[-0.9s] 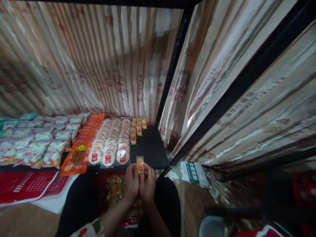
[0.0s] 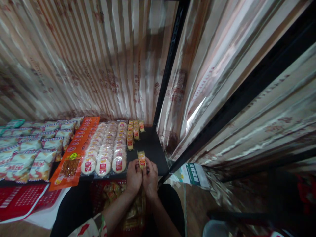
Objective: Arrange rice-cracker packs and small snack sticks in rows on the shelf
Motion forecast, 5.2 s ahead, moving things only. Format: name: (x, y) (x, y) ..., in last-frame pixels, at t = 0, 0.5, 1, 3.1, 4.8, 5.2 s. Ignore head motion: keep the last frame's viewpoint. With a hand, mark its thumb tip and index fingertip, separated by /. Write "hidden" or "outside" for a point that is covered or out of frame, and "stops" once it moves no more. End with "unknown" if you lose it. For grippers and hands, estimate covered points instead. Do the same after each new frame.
small yellow snack stick with red label: (142, 160) (143, 157) (145, 153) (149, 138) (148, 127) (147, 127)
left hand: (138, 166)/(140, 161) (141, 165)/(142, 157) (144, 158)/(145, 153) unknown
right hand: (145, 166)/(144, 159) (147, 164)/(146, 156) (147, 160)/(147, 152) (151, 141)/(151, 138) (151, 133)/(149, 130) unknown

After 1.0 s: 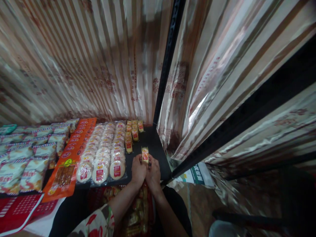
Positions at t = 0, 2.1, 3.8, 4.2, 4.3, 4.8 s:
small yellow snack stick with red label: (145, 155) (150, 137) (148, 125) stops
right hand: (148, 163)/(148, 155) (152, 142)/(151, 139) (151, 133)/(149, 130) unknown

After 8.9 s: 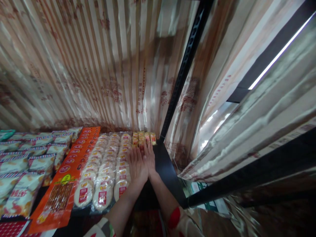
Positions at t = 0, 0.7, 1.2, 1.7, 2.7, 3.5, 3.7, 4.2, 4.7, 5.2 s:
left hand: (143, 158)/(140, 147) (140, 162)/(136, 153) (117, 192)/(121, 178) (113, 156)/(114, 147) (109, 147)/(110, 140) (107, 148)/(106, 142) (109, 151)/(109, 144) (106, 158)/(105, 149) (104, 170)/(104, 160) (105, 174)/(106, 164)
right hand: (143, 153)/(144, 143) (143, 160)/(145, 150) (125, 183)/(123, 171) (116, 152)/(118, 144) (109, 143)/(111, 139) (111, 145)/(114, 140) (112, 149)/(115, 143) (111, 155)/(113, 147) (109, 169)/(111, 159) (109, 170)/(111, 159)

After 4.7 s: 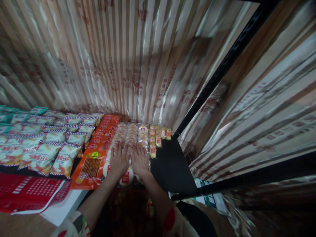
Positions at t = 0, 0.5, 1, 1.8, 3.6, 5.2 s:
left hand: (127, 154)/(127, 145) (132, 156)/(131, 148) (134, 199)/(140, 196) (133, 231)/(136, 222) (131, 209)/(132, 197) (139, 215)/(141, 212)
right hand: (132, 153)/(133, 145) (134, 154)/(134, 146) (145, 185)/(140, 173) (150, 209)/(143, 199) unknown

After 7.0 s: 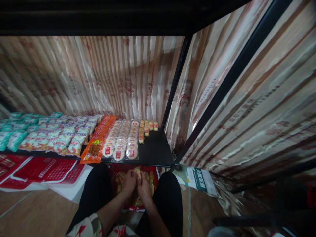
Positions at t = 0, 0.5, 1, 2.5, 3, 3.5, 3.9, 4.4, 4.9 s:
small yellow snack stick with red label: (137, 173) (141, 168) (144, 163) (152, 150) (151, 150) (153, 145) (155, 141) (156, 137) (160, 132)
left hand: (134, 174)/(136, 173) (138, 169)/(139, 168) (141, 164)/(141, 163) (148, 152)/(148, 150) (149, 152)/(149, 150) (152, 148)/(152, 147) (154, 143)/(154, 142) (156, 139)/(156, 138) (159, 135)/(160, 134)
right hand: (139, 177)/(139, 171) (143, 173)/(144, 166) (146, 167)/(145, 164) (154, 156)/(153, 151) (154, 154)/(152, 151) (156, 149)/(154, 147) (157, 145)/(157, 142) (158, 142)/(158, 138) (160, 137)/(161, 134)

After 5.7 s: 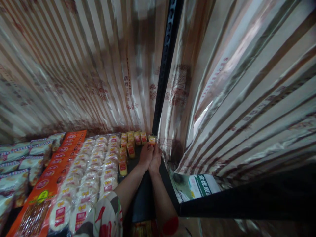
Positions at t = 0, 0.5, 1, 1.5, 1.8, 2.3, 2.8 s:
right hand: (152, 150)/(155, 143) (152, 148)/(154, 140) (151, 148)/(154, 139) (151, 148)/(152, 139) stops

